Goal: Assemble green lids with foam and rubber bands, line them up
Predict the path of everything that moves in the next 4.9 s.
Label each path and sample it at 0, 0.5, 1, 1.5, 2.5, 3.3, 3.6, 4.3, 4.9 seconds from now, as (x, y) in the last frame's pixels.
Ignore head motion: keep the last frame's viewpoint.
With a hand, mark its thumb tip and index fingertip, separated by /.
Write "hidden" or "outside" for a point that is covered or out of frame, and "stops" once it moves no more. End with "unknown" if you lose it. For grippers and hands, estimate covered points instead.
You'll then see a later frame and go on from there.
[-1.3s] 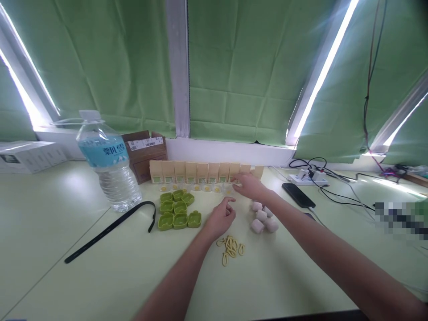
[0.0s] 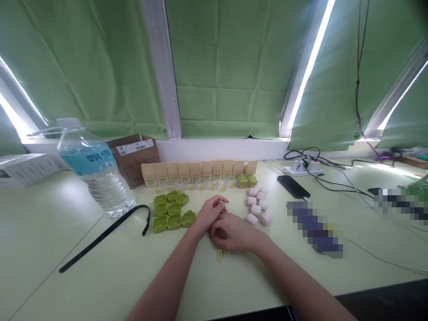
green plastic lid: (189, 218) (189, 218) (189, 218) (189, 218) (189, 218) (192, 217) (224, 201) (226, 200) (229, 199)
yellow rubber band: hidden hidden (223, 205) (226, 203) (226, 205) (224, 206) (226, 201) (229, 199) (231, 197)
left hand: (226, 204)/(228, 203) (226, 204)/(228, 203) (224, 197)/(228, 203) (226, 197)/(225, 206) (228, 202)/(225, 208) (186, 223)/(203, 209) (224, 206)/(234, 188) (228, 206)/(233, 193) (228, 208)/(234, 192)
right hand: (218, 241)/(215, 243) (219, 241)/(216, 244) (223, 214)/(223, 217) (230, 203)/(227, 203) (229, 206)/(228, 208) (227, 208)/(226, 210) (229, 204)/(228, 205) (230, 201)/(227, 202) (233, 202)/(232, 204)

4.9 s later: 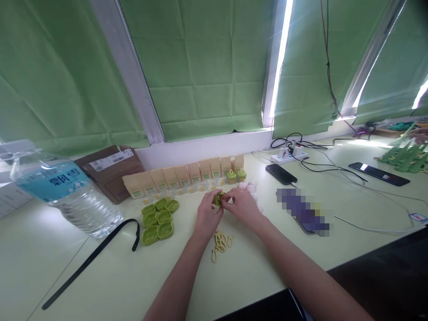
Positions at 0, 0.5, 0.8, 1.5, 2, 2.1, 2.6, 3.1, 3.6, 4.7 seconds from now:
left hand: (219, 207)/(222, 191) (221, 207)/(225, 193) (223, 207)/(226, 192) (222, 203)/(222, 189) (221, 204)/(221, 190) (221, 204)/(222, 190) (222, 206)/(224, 192) (224, 205)/(224, 191) (222, 199)/(214, 188) (217, 194)/(215, 192)
right hand: (223, 201)/(222, 203) (224, 201)/(224, 204) (223, 200)/(223, 203) (221, 196)/(218, 195) (223, 198)/(219, 197) (223, 198)/(219, 198) (223, 199)/(220, 201) (221, 198)/(221, 201) (225, 191)/(221, 187) (220, 198)/(221, 191)

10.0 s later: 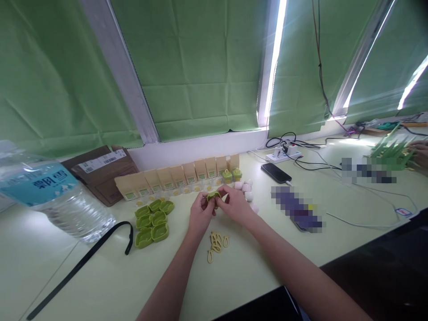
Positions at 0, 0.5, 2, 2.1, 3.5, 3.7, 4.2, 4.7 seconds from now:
pale pink foam piece: hidden hidden (236, 195) (237, 194) (219, 193) (218, 193) (217, 194) (217, 196)
left hand: (216, 198)/(212, 200) (216, 198)/(212, 201) (216, 200)/(209, 192) stops
right hand: (217, 199)/(217, 197) (217, 199)/(217, 198) (237, 192)/(235, 190) (237, 195)/(235, 191) (219, 193)/(219, 189) (219, 193)/(220, 189) (218, 195)/(219, 191) (217, 198)/(217, 194)

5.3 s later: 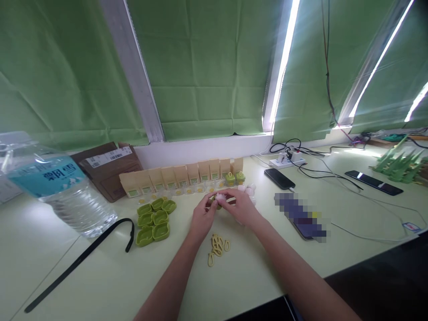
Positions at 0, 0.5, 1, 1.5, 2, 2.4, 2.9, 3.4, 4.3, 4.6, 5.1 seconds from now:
left hand: (217, 200)/(218, 194) (214, 197)/(216, 196) (214, 199)/(214, 199) (214, 200)/(214, 200) (211, 196)/(213, 195) (213, 196)/(213, 189) (206, 193)/(207, 190) (209, 195)/(208, 193) stops

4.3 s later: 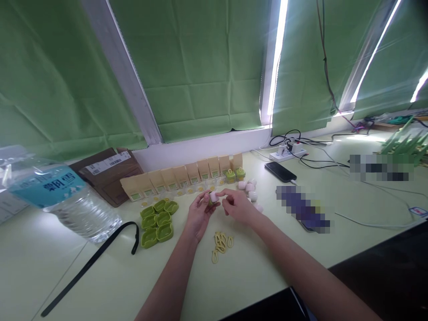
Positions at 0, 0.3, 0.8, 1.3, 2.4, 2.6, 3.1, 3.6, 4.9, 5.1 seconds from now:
green plastic lid: (213, 202) (212, 202) (212, 202) (216, 195) (216, 196) (216, 196) (205, 204) (208, 202) (205, 191) (208, 194)
pale pink foam piece: (213, 197) (214, 197) (213, 197) (214, 201) (215, 201) (214, 200) (205, 200) (208, 198) (208, 196) (211, 199)
small clear plastic container: hidden hidden hidden hidden hidden hidden (220, 182) hidden (218, 202) (220, 201)
left hand: (210, 195)/(210, 191) (211, 195)/(210, 192) (209, 195)/(211, 192) (211, 193)/(215, 189) (219, 197)/(217, 192) (213, 194)/(215, 192) (200, 194)/(207, 192) (202, 192)/(208, 192) (205, 194)/(201, 188) (213, 197)/(209, 190)
right hand: (223, 203)/(215, 198) (224, 204)/(216, 199) (223, 202)/(214, 198) (214, 206)/(213, 188) (217, 202)/(214, 191) (217, 203)/(213, 192) (227, 192)/(224, 186) (224, 181)/(221, 179) (215, 210)/(212, 188) (215, 207)/(213, 186)

